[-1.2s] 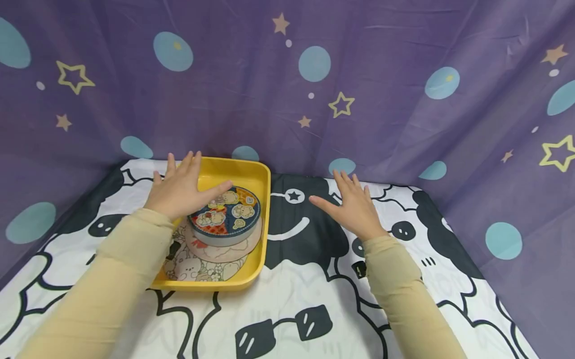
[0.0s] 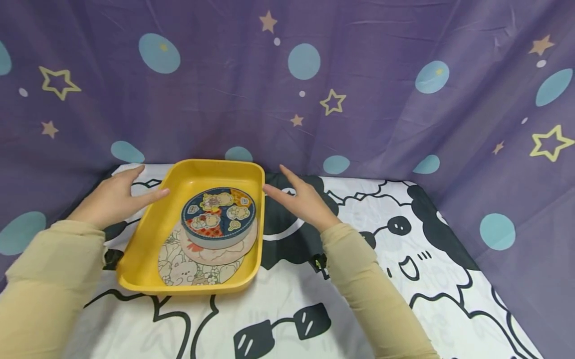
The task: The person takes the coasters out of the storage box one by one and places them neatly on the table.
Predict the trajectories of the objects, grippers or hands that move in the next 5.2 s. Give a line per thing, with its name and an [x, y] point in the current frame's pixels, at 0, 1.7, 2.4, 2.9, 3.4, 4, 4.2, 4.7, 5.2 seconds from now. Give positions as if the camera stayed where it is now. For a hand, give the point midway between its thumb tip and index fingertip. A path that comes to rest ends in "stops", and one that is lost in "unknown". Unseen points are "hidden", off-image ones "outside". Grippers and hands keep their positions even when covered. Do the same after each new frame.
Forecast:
blue cartoon-print round coaster: [218, 213] [218, 213] [218, 213] [218, 213] [218, 213] [218, 213] [218, 213] [212, 212] [205, 212]
left hand: [147, 177] [146, 205] stops
right hand: [267, 175] [238, 170] [230, 171] [227, 170] [228, 174] [228, 186] [229, 189] [231, 189] [233, 192]

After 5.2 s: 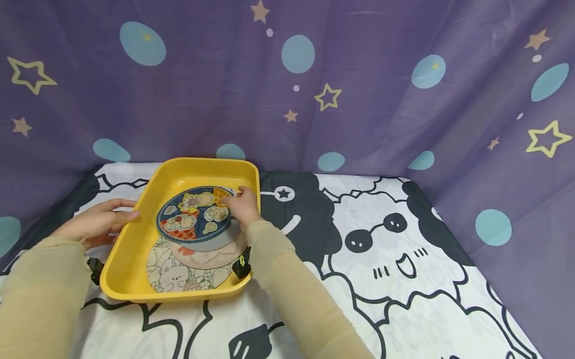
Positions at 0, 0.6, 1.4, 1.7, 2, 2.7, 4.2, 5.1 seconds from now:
blue cartoon-print round coaster: [196, 214] [194, 215] [191, 208] [191, 211] [191, 206] [188, 194] [219, 168] [257, 174]
right hand: [225, 192] [213, 205] [210, 197] [209, 201] [208, 198] [208, 190] [245, 174] [280, 185]

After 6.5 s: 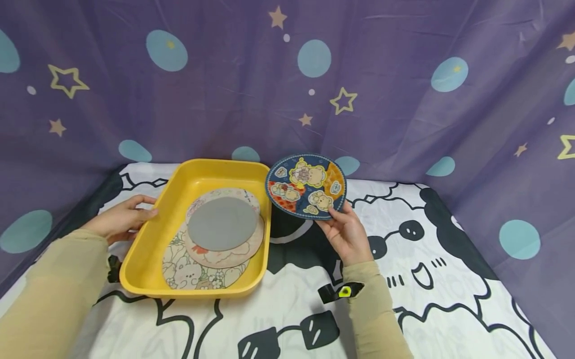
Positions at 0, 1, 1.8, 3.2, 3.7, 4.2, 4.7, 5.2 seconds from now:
blue cartoon-print round coaster: [305, 186] [312, 195] [308, 205] [303, 214] [303, 217] stops
right hand: [324, 199] [330, 205] [325, 213] [319, 218] [319, 220] [318, 220] [323, 219] [329, 219]

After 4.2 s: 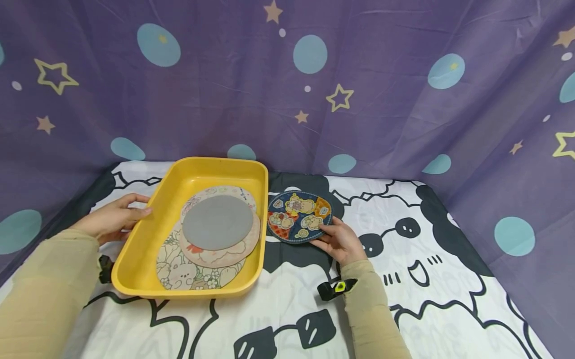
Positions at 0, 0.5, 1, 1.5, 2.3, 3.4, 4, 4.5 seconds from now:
right hand: [315, 218] [320, 218] [325, 218] [328, 216] [335, 211] [322, 197] [306, 193] [289, 181]

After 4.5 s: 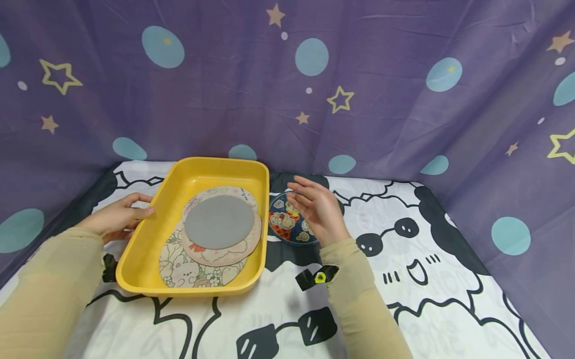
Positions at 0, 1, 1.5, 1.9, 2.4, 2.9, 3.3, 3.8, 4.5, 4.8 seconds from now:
right hand: [290, 181] [243, 175] [234, 180] [232, 184] [232, 188] [233, 190] [231, 194] [233, 195] [223, 203] [218, 203]

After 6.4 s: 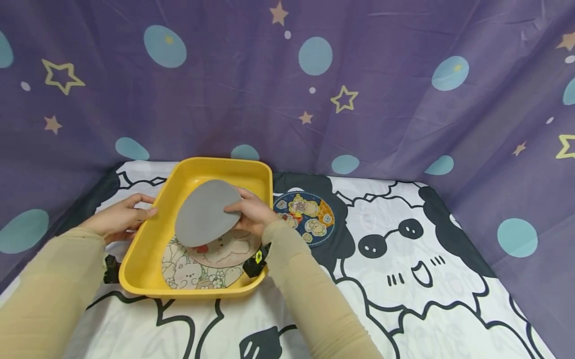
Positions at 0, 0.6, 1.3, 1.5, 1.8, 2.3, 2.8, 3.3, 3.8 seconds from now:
plain gray round coaster: [208, 212] [209, 198] [211, 183] [217, 184] [232, 188] [257, 194] [279, 200] [300, 202] [312, 206]
right hand: [217, 197] [225, 186] [230, 174] [236, 175] [252, 181] [276, 189] [296, 197] [316, 201] [327, 206]

